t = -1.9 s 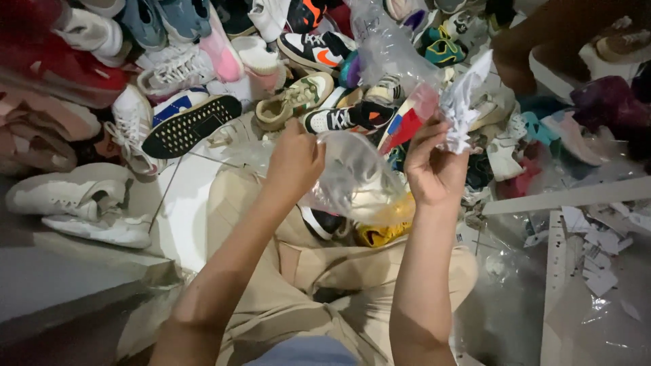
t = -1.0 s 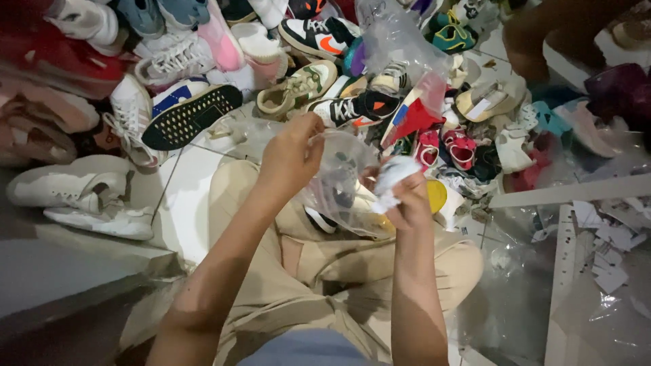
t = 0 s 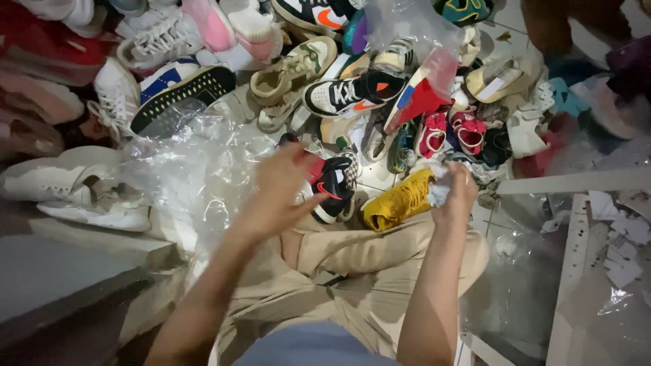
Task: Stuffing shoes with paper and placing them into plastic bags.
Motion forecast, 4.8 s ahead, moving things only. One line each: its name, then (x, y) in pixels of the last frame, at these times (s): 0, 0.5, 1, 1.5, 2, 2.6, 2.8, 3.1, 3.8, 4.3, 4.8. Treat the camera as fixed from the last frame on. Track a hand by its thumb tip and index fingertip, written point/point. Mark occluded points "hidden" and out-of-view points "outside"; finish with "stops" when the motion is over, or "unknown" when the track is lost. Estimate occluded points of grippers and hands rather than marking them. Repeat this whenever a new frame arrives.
crumpled white paper wad: (439, 186) (430, 179) (392, 169) (357, 161) (323, 152) hidden hidden hidden (407, 109) (342, 180) (354, 176)
red and black sneaker: (323, 183) (318, 164) (210, 123) (187, 128) (163, 154) (166, 177) stops
black, white and orange sneaker: (352, 96) (352, 96) (352, 88) (328, 105) (297, 157) (295, 163) (296, 163) (296, 162) (305, 160) (304, 133) (299, 130)
black, white and orange sneaker: (315, 13) (315, 13) (315, 13) (315, 13) (315, 13) (312, 2) (311, 5) (317, 26) (360, 79) (340, 134) (341, 134)
left hand: (327, 201)/(314, 156) (334, 204)/(344, 181) (254, 175)/(249, 135) (231, 171)/(228, 130) (215, 176)/(215, 166) (315, 206)/(318, 188) (316, 205)/(321, 189) (317, 204)/(320, 196) (306, 215)/(319, 205) (300, 185)/(308, 181) (307, 177)/(302, 164)
right hand: (445, 167)/(447, 170) (418, 162)/(418, 175) (375, 116)/(381, 87) (338, 133)/(349, 126) (313, 156)/(315, 154) (320, 12)/outside (321, 18)/outside (351, 46)/(354, 41) (379, 98)/(389, 103) (331, 174)/(340, 171) (354, 169)/(360, 160)

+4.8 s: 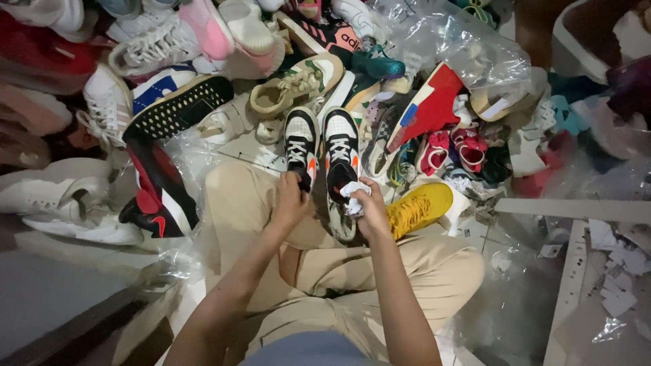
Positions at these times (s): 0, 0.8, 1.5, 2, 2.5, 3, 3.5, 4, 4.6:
crumpled white paper wad: (354, 196) (330, 214) hidden hidden hidden hidden hidden hidden hidden
black, white and orange sneaker: (299, 148) (305, 152) (320, 155) (315, 152) (314, 147) (316, 140) (312, 145) (313, 145) (312, 151)
black, white and orange sneaker: (342, 153) (341, 154) (351, 157) (345, 141) (342, 135) (343, 126) (340, 132) (344, 130) (341, 135)
left hand: (306, 194)/(301, 181) (307, 176)/(294, 185) (329, 196)/(297, 169) (320, 179)/(282, 166) (324, 179)/(307, 158) (325, 177)/(292, 162) (329, 176)/(300, 168) (328, 175)/(280, 155) (333, 173)/(335, 157)
right hand: (354, 189)/(360, 179) (321, 218)/(327, 196) (324, 190)/(329, 198) (333, 192)/(333, 198) (335, 183)/(337, 190) (335, 184)/(343, 185) (330, 181)/(337, 192) (331, 184)/(341, 191) (338, 189)/(348, 196)

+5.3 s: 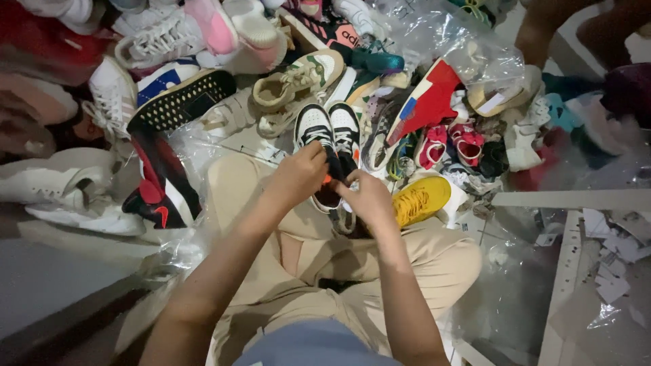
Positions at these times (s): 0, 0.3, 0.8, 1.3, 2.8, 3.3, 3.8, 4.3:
crumpled white paper wad: (350, 195) (375, 182) (358, 243) (346, 295) hidden hidden hidden hidden
black, white and orange sneaker: (317, 155) (316, 171) (314, 210) (317, 236) (337, 193) (332, 184) (341, 172) (340, 178)
left hand: (324, 163)/(322, 162) (318, 167)/(314, 168) (321, 206)/(316, 207) (333, 252)/(329, 251) (354, 222)/(351, 219) (344, 222)/(344, 223) (346, 215)/(339, 190) (339, 218)/(340, 192)
right hand: (336, 185)/(348, 185) (381, 184)/(380, 159) (351, 237)/(357, 224) (335, 302)/(353, 282) (344, 250)/(353, 221) (370, 211)/(360, 216) (378, 196)/(357, 214) (372, 194)/(341, 189)

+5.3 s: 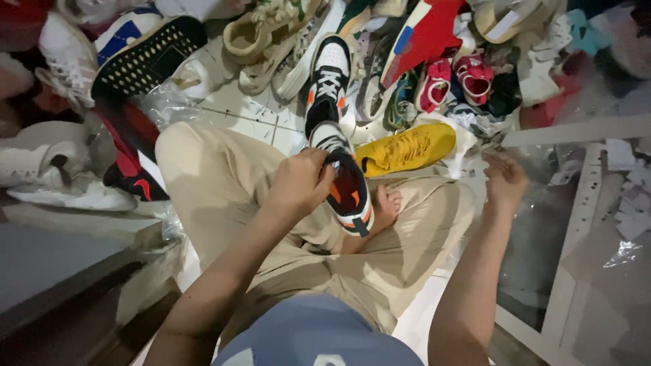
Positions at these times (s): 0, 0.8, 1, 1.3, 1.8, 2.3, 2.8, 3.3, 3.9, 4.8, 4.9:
black, white and orange sneaker: (342, 180) (346, 211) (342, 214) (339, 211) (338, 202) stops
crumpled white paper wad: (466, 171) (466, 171) (466, 171) (452, 160) (454, 162) (415, 168) (345, 201) (340, 207) hidden hidden hidden
left hand: (330, 167)/(328, 162) (346, 200)/(339, 203) (342, 204)/(337, 206) (338, 202)/(334, 206) (330, 193)/(328, 193) (339, 185)/(337, 181) (338, 184)/(335, 175) stops
right hand: (492, 164)/(497, 156) (459, 132)/(483, 119) (449, 127)/(459, 137) (453, 123)/(467, 132) (470, 133)/(477, 133) (419, 167)/(451, 149) (345, 207)/(348, 201) (347, 208)/(348, 195) (354, 194)/(357, 168) (320, 245)/(347, 231) (322, 245)/(350, 230)

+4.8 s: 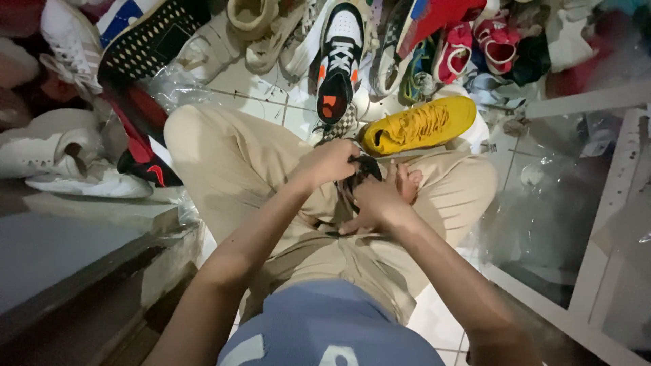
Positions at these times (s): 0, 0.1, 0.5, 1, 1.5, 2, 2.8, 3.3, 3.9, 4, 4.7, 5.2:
right hand: (340, 227)/(367, 212) (342, 227)/(369, 212) (344, 210)/(364, 196) (372, 175)/(367, 169) (390, 145)/(364, 148) (397, 136)/(357, 150) (382, 151)/(362, 159) (422, 154)/(396, 153) (535, 139)/(532, 135) (527, 138)/(531, 135) (482, 120)/(496, 127) (510, 120)/(510, 123)

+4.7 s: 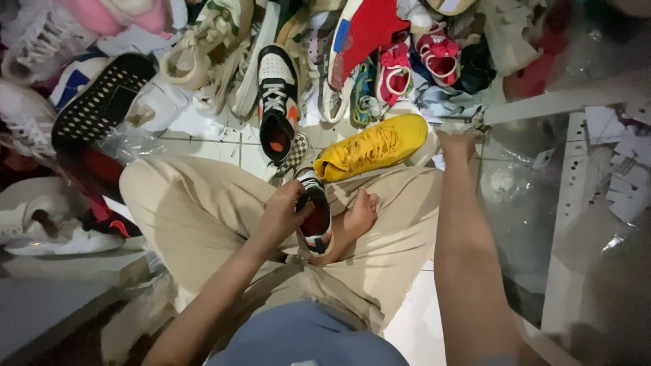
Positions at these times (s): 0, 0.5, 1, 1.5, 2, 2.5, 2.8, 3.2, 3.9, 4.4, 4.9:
small crumpled greyish paper wad: hidden hidden hidden hidden hidden (457, 139) (456, 144) (471, 143) (362, 189) (320, 219) (316, 219)
left hand: (311, 204)/(303, 196) (309, 203)/(303, 195) (305, 204)/(306, 199) (302, 202)/(305, 198) (310, 205)/(309, 196) (304, 202)/(309, 196) (313, 195)/(320, 183) (315, 193)/(317, 179) (326, 177)/(317, 181) (313, 197)/(311, 181) (306, 193)/(309, 190)
right hand: (444, 129)/(462, 133) (463, 130)/(465, 133) (457, 134)/(465, 138) (461, 138)/(467, 138) (475, 138)/(480, 139) (457, 137)/(471, 132) (450, 148)/(462, 139) (463, 139)/(479, 132) (369, 194)/(369, 170) (311, 229)/(315, 213) (310, 222)/(312, 214)

